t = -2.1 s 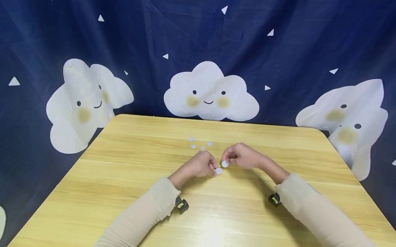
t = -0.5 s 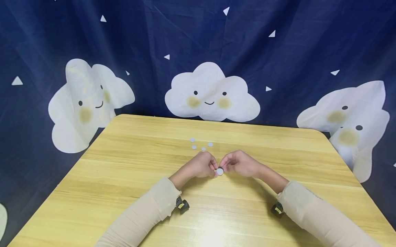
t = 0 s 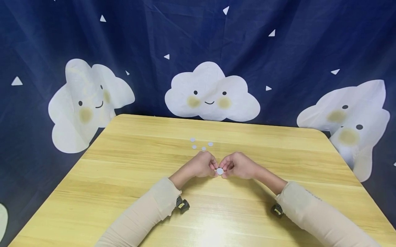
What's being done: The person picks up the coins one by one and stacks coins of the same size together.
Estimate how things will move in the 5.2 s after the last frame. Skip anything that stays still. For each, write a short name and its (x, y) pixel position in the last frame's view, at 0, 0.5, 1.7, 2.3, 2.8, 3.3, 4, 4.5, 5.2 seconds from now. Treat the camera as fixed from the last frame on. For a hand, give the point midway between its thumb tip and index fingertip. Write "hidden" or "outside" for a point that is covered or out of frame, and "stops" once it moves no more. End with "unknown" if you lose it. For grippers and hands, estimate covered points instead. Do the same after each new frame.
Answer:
medium silver coin: (192, 140) (192, 140) (192, 140) (193, 139) (192, 139) (192, 140) (187, 146) (188, 155) (199, 167)
left hand: (216, 174) (216, 174) (191, 150) (189, 141) (191, 140) (190, 141) (185, 147) (186, 156) (196, 167)

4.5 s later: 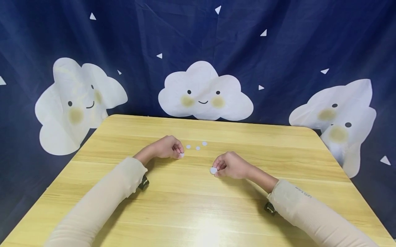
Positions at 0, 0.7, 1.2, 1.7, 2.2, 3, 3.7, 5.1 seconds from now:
medium silver coin: (182, 155) (192, 166) (196, 169) stops
left hand: (180, 156) (190, 167) (193, 169) stops

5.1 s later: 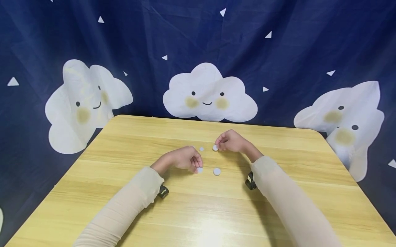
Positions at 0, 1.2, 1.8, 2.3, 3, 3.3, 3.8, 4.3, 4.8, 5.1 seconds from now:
medium silver coin: (215, 148) (209, 161) (203, 167) (201, 169) stops
left hand: (197, 171) (197, 171) (196, 171) (195, 171) (195, 171) (194, 172) (194, 172) (189, 159) (189, 148) (189, 148)
right hand: (217, 147) (209, 160) (202, 165) (201, 167) (202, 170) stops

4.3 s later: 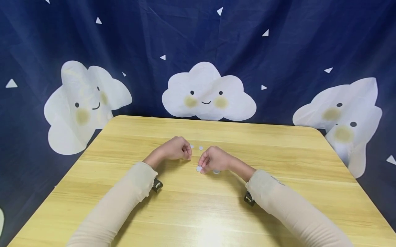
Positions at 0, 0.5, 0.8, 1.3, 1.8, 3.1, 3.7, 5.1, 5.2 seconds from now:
small silver coin: (192, 146) (192, 146) (191, 146) (191, 147) (189, 151) (178, 168) stops
left hand: (188, 159) (188, 147) (188, 147) (189, 148) (187, 153) (175, 169) stops
right hand: (199, 171) (199, 171) (199, 171) (199, 171) (199, 171) (199, 171) (199, 156) (200, 150) (200, 150)

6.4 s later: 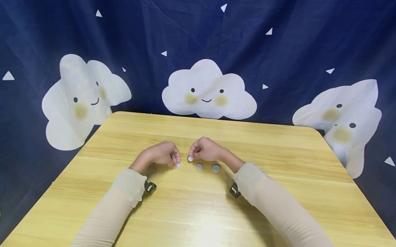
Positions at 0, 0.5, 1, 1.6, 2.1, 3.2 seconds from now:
small silver coin: (191, 158) (183, 163) (179, 165) stops
right hand: (189, 158) (183, 163) (180, 165) stops

